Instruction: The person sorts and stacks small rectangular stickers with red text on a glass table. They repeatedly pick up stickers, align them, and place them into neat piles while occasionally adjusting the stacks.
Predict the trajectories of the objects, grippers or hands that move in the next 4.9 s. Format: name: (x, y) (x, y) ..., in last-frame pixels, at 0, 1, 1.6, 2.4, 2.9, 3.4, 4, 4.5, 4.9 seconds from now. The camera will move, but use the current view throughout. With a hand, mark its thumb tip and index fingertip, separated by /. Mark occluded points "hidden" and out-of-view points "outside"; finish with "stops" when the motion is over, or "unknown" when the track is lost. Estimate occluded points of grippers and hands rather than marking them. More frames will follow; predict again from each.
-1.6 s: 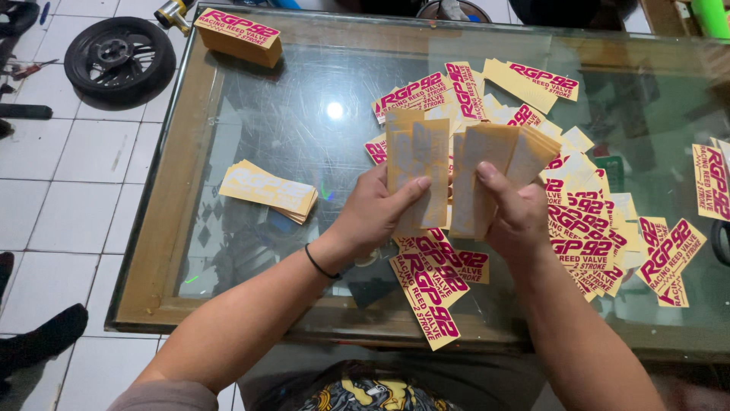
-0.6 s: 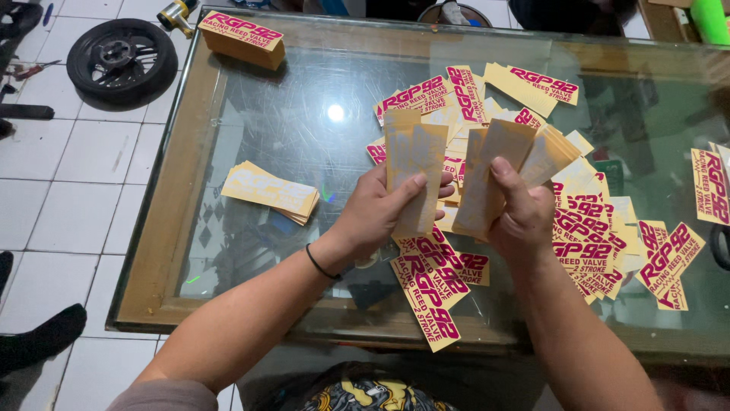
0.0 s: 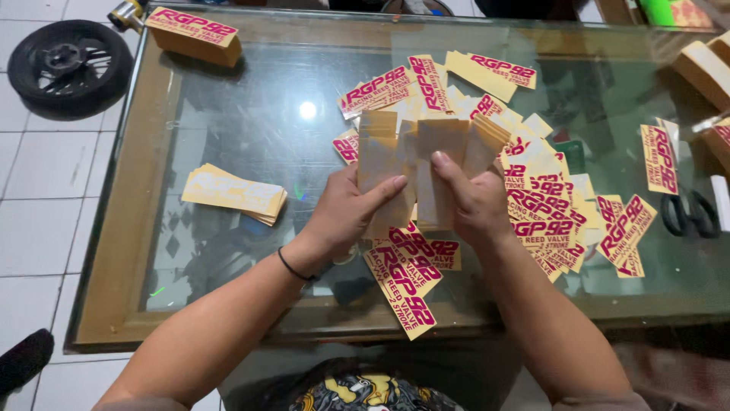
bunch of yellow stickers with white print: (386, 174) (370, 158) (372, 155) (378, 169) (371, 163) (372, 162) (377, 163) (372, 166) (377, 162)
thick bunch of yellow stickers with white print: (454, 166) (525, 129) (470, 152) (448, 157) (490, 144) (486, 150) (457, 159) (468, 150) (467, 148)
left hand: (410, 177)/(404, 177) (380, 157)/(395, 154) (382, 148)/(393, 160) (405, 162)/(405, 182) (375, 155)/(405, 156) (373, 151)/(391, 155) (383, 151)/(390, 174) (363, 140)/(399, 173) (409, 180)/(401, 173)
right hand: (435, 150)/(433, 161) (506, 126)/(521, 105) (449, 126)/(446, 144) (421, 159)/(429, 144) (483, 137)/(494, 121) (476, 143)/(484, 124) (444, 151)/(440, 135) (458, 138)/(463, 121) (453, 138)/(462, 119)

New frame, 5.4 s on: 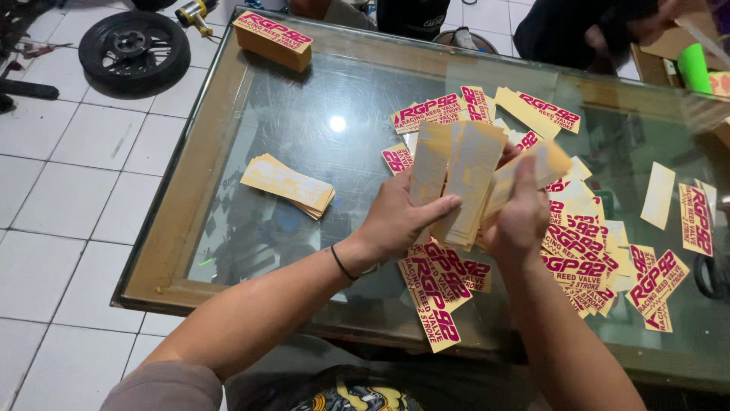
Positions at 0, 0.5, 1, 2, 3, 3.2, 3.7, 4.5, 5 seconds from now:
bunch of yellow stickers with white print: (431, 174) (434, 175) (213, 200) (223, 175) (187, 142) (171, 108) (198, 130) (211, 130) (207, 97)
thick bunch of yellow stickers with white print: (496, 183) (474, 183) (336, 105) (305, 223) (284, 167) (256, 154) (285, 146) (300, 148) (261, 150)
left hand: (459, 199)/(447, 179) (462, 200)/(452, 181) (229, 189)/(247, 185) (290, 251)/(294, 185) (244, 182)/(222, 116) (229, 160)/(231, 81) (241, 153)/(244, 113) (250, 156)/(251, 151) (234, 146)/(231, 144)
right hand: (522, 147)/(497, 135) (468, 157)/(454, 163) (339, 120)/(356, 118) (320, 242)/(323, 253) (284, 204)/(299, 192) (264, 194)/(285, 191) (281, 188)/(315, 158) (316, 126)/(320, 134) (294, 177)/(277, 101)

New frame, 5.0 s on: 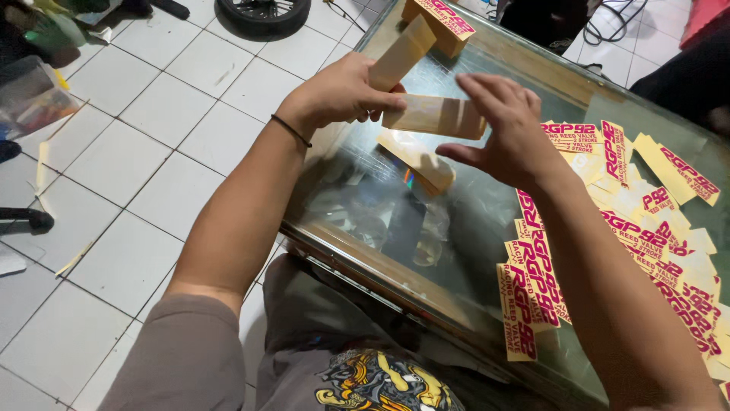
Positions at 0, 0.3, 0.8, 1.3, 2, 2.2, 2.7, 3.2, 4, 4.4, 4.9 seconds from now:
bunch of yellow stickers with white print: (401, 55) (389, 50) (393, 73) (388, 76) (384, 74) (452, 137) (498, 184) (561, 183) (537, 123) (544, 129) (553, 135)
thick bunch of yellow stickers with white print: (433, 116) (423, 121) (413, 144) (409, 152) (427, 106) stops
yellow sticker with white print: hidden hidden hidden hidden hidden hidden hidden (692, 253) (559, 156) (559, 160) (562, 165)
heap of yellow stickers with red text: (644, 251) (644, 251) (644, 251) (644, 251) (644, 251) (644, 251) (644, 251) (644, 251) (681, 264) (699, 261) outside
left hand: (405, 106)/(399, 104) (402, 86)/(393, 96) (389, 96)/(382, 111) (388, 99)/(379, 117) (384, 68)/(406, 71) (451, 143)/(465, 152) (494, 201)/(508, 207) (587, 177)/(591, 182) (566, 129)/(576, 151) (572, 133)/(577, 157) (578, 142)/(578, 163)
right hand: (442, 152)/(457, 78) (432, 148)/(442, 124) (419, 171)/(433, 149) (409, 180)/(431, 148) (427, 111)/(459, 75) (458, 139)/(496, 70) (555, 220)/(586, 164) (704, 256)/(704, 256) (574, 284)/(579, 260) (611, 278)/(642, 242) (618, 285)/(636, 251)

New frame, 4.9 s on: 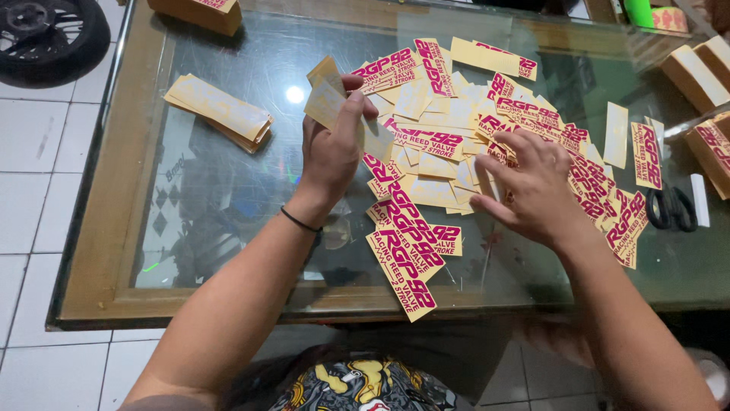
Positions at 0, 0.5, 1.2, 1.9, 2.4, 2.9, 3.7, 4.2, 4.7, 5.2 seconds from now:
bunch of yellow stickers with white print: (331, 97) (342, 106) (389, 158) (385, 158) (384, 163) (390, 162) (402, 157) (384, 156) (377, 147) (403, 155)
yellow sticker with white print: (488, 183) (485, 217) (491, 237) (448, 144) (408, 158) (506, 134) (449, 185) (419, 132) (467, 197) hidden
left hand: (356, 95)/(370, 115) (359, 90)/(372, 90) (388, 120)/(431, 134) (344, 99)/(432, 130) (373, 107)/(432, 131) (393, 131)/(425, 128) (431, 139)/(429, 135) (403, 109)/(402, 118) (380, 115)/(403, 124) (423, 155)/(431, 152)
right hand: (475, 202)/(478, 163) (471, 267)/(475, 228) (533, 231)/(533, 223) (480, 193)/(487, 186) (434, 208)/(429, 195) (546, 180)/(558, 158) (454, 147)/(459, 128) (455, 177)/(447, 174) (519, 211)/(519, 202) (512, 137)/(515, 92)

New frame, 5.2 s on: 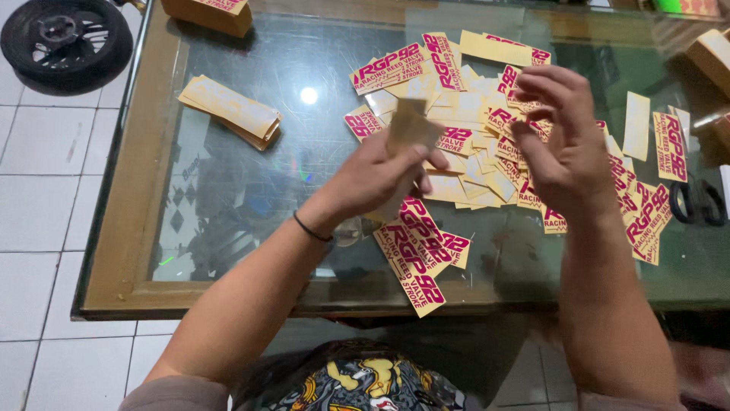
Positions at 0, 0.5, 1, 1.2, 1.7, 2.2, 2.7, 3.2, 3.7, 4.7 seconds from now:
bunch of yellow stickers with white print: (407, 148) (325, 190) (336, 219) (340, 218) (430, 143) (421, 159) (414, 160) (389, 131) (396, 134) (409, 125)
yellow sticker with white print: hidden hidden (504, 217) (510, 243) (548, 236) (427, 161) hidden hidden hidden hidden
yellow sticker with white print: hidden hidden (496, 222) (496, 222) (496, 222) (496, 222) (578, 189) hidden hidden hidden
yellow sticker with white print: hidden hidden hidden hidden hidden hidden hidden (476, 181) (480, 206) (428, 119)
left hand: (426, 148)/(436, 146) (352, 178)/(360, 190) (357, 201)/(369, 207) (360, 198)/(370, 202) (452, 103)/(459, 129) (444, 140)/(453, 133) (427, 117)/(442, 134) (412, 115)/(413, 108) (420, 118)/(421, 114) (452, 137)/(432, 132)
right hand: (518, 128)/(521, 81) (488, 258)/(500, 219) (481, 297)/(497, 248) (482, 320)/(502, 278) (583, 261)/(582, 254) (461, 295)/(483, 227) (593, 235)/(595, 222) (457, 214)/(478, 180) (470, 283)/(474, 222) (450, 167)/(426, 153)

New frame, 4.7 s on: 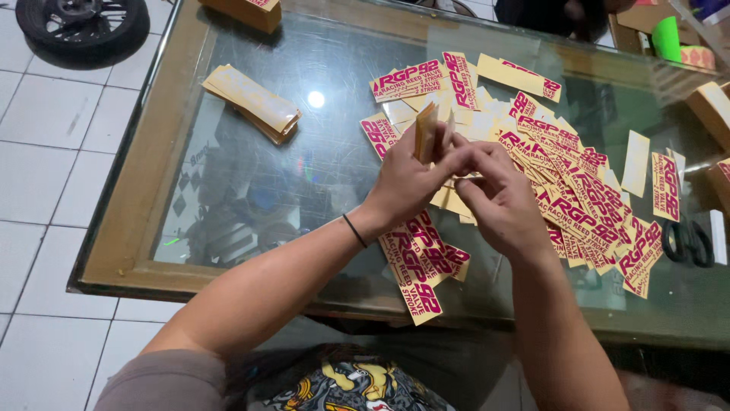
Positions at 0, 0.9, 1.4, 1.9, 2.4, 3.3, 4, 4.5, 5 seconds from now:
bunch of yellow stickers with white print: (428, 135) (386, 105) (389, 106) (389, 107) (395, 113) (447, 148) (382, 100) (446, 138) (401, 96)
yellow sticker with white print: (447, 131) (408, 119) hidden hidden hidden hidden hidden hidden hidden
yellow sticker with white print: hidden hidden hidden hidden (477, 168) (490, 127) hidden hidden hidden
yellow sticker with white print: hidden hidden hidden hidden hidden hidden (433, 121) (478, 121) hidden
left hand: (469, 151)/(449, 144) (406, 108)/(414, 101) (412, 111)/(414, 118) (407, 110)/(411, 114) (420, 109)/(422, 118) (479, 168)/(469, 136) (389, 93)/(415, 89) (471, 159)/(465, 108) (413, 102)/(426, 85)
right hand: (463, 180)/(442, 164) (453, 201)/(462, 170) (458, 195)/(466, 168) (491, 184)/(488, 171) (493, 191)/(505, 174) (507, 115)/(492, 130) (431, 141)/(434, 103) (491, 107)/(492, 95) (446, 180)/(450, 151)

